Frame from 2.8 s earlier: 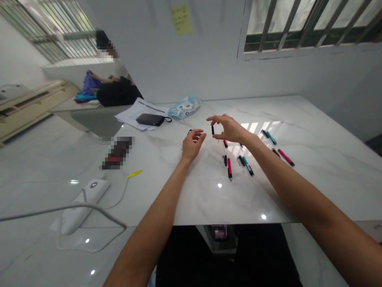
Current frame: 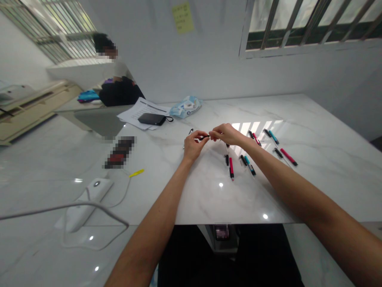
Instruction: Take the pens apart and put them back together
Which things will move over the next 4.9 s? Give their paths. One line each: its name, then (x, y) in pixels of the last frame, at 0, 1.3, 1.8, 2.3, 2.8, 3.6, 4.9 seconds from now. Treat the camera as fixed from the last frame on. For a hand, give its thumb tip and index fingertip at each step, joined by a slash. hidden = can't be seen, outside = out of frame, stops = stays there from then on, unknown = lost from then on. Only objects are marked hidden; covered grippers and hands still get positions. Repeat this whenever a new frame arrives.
right hand: (210, 133)/(213, 141) (211, 135)/(210, 135) (211, 135)/(210, 138) (210, 136)/(210, 135) (211, 136)/(210, 136) (211, 133)/(214, 138) (230, 147)/(217, 130)

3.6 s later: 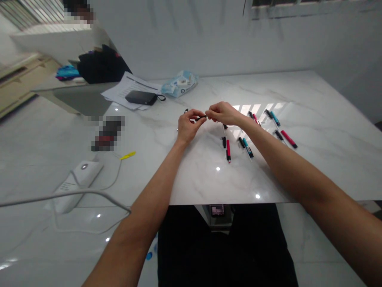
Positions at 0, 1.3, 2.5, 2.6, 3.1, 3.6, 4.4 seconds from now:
black pen upper section: (200, 118) (198, 113) (197, 110) (197, 111) (200, 113) (204, 116) (203, 114)
red pen barrel with black grip: (225, 126) (223, 120) (202, 117) (201, 117) (202, 118) (206, 121) (206, 120)
left hand: (206, 118)/(203, 116) (205, 118)/(200, 111) (204, 114)/(201, 109) (204, 114)/(201, 109) (208, 115)/(204, 112) stops
right hand: (206, 113)/(210, 119) (227, 130)/(213, 111) (217, 120)/(215, 117) (218, 120)/(215, 118) (213, 113)/(212, 113) (204, 105)/(206, 102) (201, 107)/(204, 104)

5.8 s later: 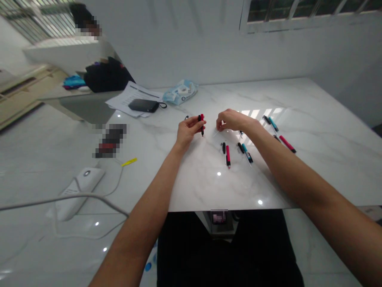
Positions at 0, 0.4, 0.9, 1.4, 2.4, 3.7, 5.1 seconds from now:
black pen upper section: (199, 120) (197, 119) (201, 123) (202, 123) (201, 128) (203, 128) (223, 99)
red pen barrel with black grip: (202, 125) (200, 124) (203, 127) (204, 128) (203, 133) stops
thin pen refill: hidden hidden (210, 102) (207, 108) (208, 114) (211, 115) (211, 117)
left hand: (206, 122)/(203, 118) (204, 121)/(201, 117) (208, 125)/(205, 121) (208, 125)/(206, 121) (209, 130)/(206, 122) (210, 130)/(206, 118) (207, 129)/(207, 122)
right hand: (222, 128)/(217, 130) (211, 109)/(209, 110) (203, 103)/(206, 109) (201, 112)/(203, 112) (217, 116)/(214, 117) (214, 104)/(212, 99) (220, 101)/(219, 95)

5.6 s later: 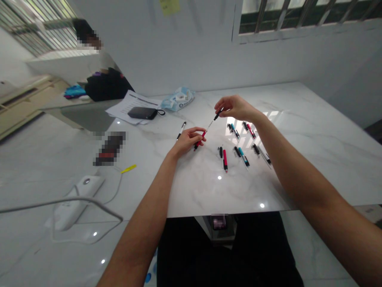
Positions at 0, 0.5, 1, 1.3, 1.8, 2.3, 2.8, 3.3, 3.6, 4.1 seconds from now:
black pen upper section: (218, 114) (212, 123) (209, 127) (209, 125) (210, 127) (208, 126) (211, 127) (217, 134) (223, 131) (221, 134)
red pen barrel with black grip: (200, 140) (202, 139) (200, 136) (200, 134) (200, 134) (199, 134) (200, 133) (205, 137) (209, 135) (208, 138)
left hand: (205, 138)/(207, 132) (207, 138)/(206, 130) (207, 136)/(205, 131) (206, 135)/(205, 131) (206, 136)/(205, 131) (206, 135)/(204, 131) (204, 134)/(204, 131) (211, 136)/(213, 134) (212, 136)/(217, 134) (211, 138)/(216, 136)
right hand: (215, 117)/(216, 111) (210, 126)/(211, 119) (207, 124)/(210, 125) (211, 126)/(210, 123) (208, 122)/(217, 129) (211, 127)/(208, 126) (208, 122)/(209, 126) (219, 132)/(220, 133) (228, 131)/(225, 129) (225, 134)/(225, 132)

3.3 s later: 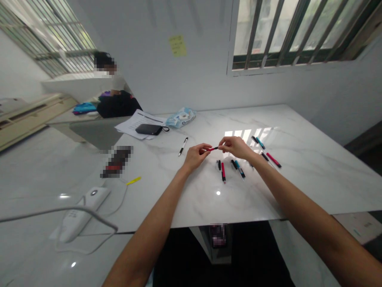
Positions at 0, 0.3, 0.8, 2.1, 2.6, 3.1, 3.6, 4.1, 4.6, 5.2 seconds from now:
red pen barrel with black grip: (207, 151) (210, 149) (210, 152) stops
left hand: (212, 150)/(213, 148) (213, 150)/(217, 148) (212, 152)/(216, 150) (216, 154)/(221, 150) (215, 153)/(221, 149) (215, 153)/(220, 149) (215, 153)/(218, 146) (215, 153)/(217, 146) (214, 151)/(216, 144) (207, 147)/(209, 144)
right hand: (218, 147)/(219, 147) (226, 146)/(224, 144) (223, 149)/(224, 146) (224, 146)/(227, 151) (224, 149)/(226, 149) (224, 148)/(226, 148) (223, 145)/(229, 152) (223, 146)/(226, 147) (223, 144)/(228, 149) (222, 151)/(226, 152)

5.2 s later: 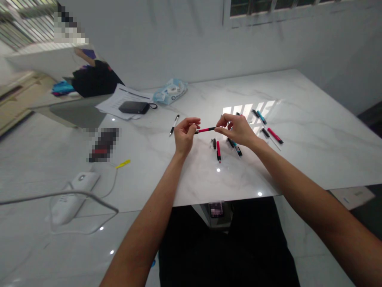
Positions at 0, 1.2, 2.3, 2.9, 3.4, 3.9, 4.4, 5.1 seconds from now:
black pen upper section: (212, 129) (183, 121) (179, 119) stops
red pen barrel with black grip: (202, 131) (190, 127) (177, 128) stops
black pen upper section: hidden (222, 120) (222, 120) (225, 118) (199, 127) (194, 124) (197, 128) (204, 132)
small silver pen tip: hidden hidden hidden hidden hidden (218, 116) (215, 124) (211, 128)
left hand: (196, 125)/(200, 122) (174, 133)/(169, 121) (177, 131)/(178, 126) (176, 131)/(177, 126) (203, 125)/(199, 121) (198, 126)/(199, 121) (199, 129)/(202, 130) (212, 130)/(211, 130)
right hand: (214, 130)/(219, 130) (193, 131)/(193, 123) (226, 121)/(217, 108) (228, 121)/(220, 111) (202, 132)/(189, 116) (221, 115)/(218, 115) (214, 125)/(217, 120) (211, 129)/(212, 126)

